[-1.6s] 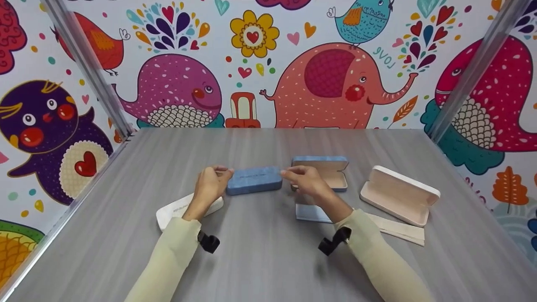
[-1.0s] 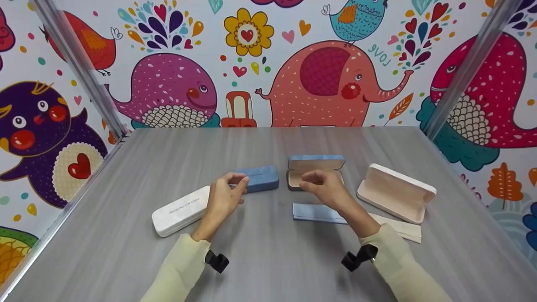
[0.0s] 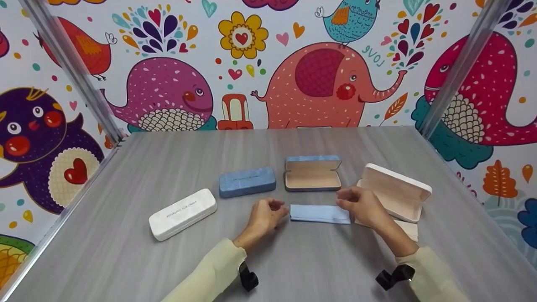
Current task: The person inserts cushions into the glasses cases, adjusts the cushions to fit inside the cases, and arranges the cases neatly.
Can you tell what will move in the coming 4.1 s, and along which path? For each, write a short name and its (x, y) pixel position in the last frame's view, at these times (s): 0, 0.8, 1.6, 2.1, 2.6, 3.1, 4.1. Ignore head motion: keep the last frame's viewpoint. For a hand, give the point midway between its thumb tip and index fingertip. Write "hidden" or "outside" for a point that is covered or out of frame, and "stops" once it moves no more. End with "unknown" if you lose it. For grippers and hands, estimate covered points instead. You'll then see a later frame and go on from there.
light blue folded cloth: (320, 214) (320, 214) (320, 214) (319, 211) (317, 204) (315, 194) (316, 179)
left hand: (286, 210) (291, 209) (292, 213) (292, 208) (290, 201) (288, 191) (292, 178)
right hand: (337, 203) (344, 209) (344, 217) (342, 213) (338, 205) (338, 195) (338, 179)

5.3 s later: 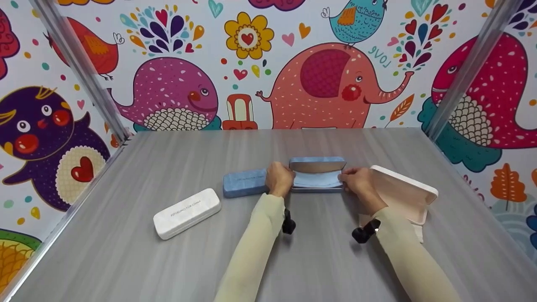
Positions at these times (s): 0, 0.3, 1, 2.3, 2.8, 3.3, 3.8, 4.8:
left hand: (290, 178) (288, 178) (286, 176) (292, 163) (293, 162) (296, 166) (297, 168) (295, 172)
right hand: (340, 180) (340, 181) (344, 178) (341, 163) (338, 164) (337, 168) (337, 169) (337, 174)

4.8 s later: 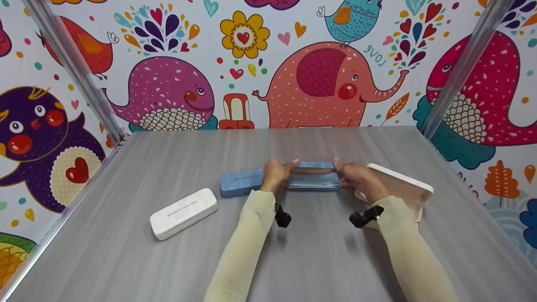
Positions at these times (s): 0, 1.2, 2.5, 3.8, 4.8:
left hand: (291, 171) (290, 177) (291, 179) (289, 182) (290, 186)
right hand: (333, 172) (337, 170) (334, 173) (333, 183) (332, 184)

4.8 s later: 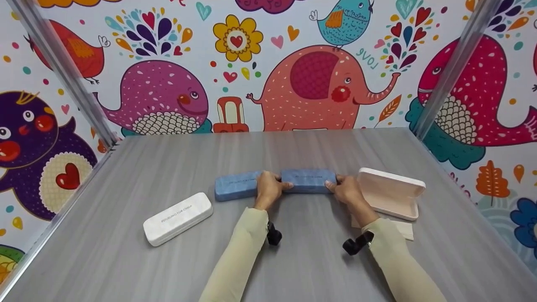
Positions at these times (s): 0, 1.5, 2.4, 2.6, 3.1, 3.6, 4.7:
left hand: (285, 189) (287, 180) (313, 203) (319, 207) (333, 209) (344, 212) (356, 220)
right hand: (327, 186) (336, 180) (351, 194) (358, 197) (381, 206) (400, 215) (410, 227)

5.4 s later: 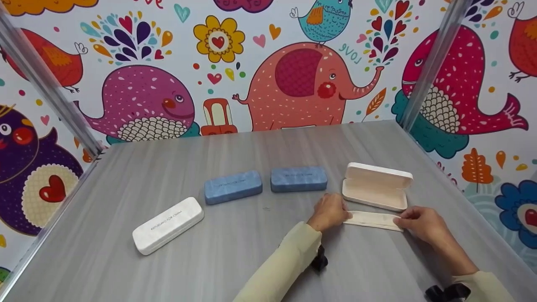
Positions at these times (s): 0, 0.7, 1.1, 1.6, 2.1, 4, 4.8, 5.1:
beige folded cloth: (373, 220) (372, 216) (375, 208) (375, 199) stops
left hand: (347, 219) (348, 215) (351, 206) (349, 195) (351, 191) (341, 180) (350, 175) (350, 176)
right hand: (396, 225) (396, 220) (398, 210) (398, 203) (396, 199) (410, 190) (409, 179) (409, 181)

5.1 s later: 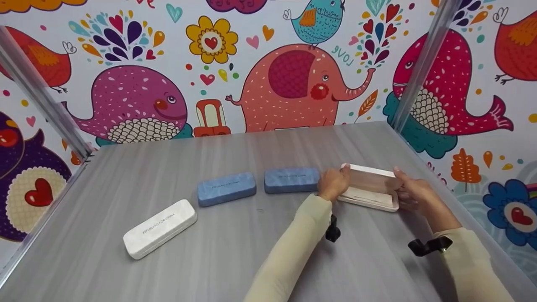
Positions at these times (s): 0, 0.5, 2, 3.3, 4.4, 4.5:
right hand: (401, 181) (396, 184) (396, 189) (399, 193) stops

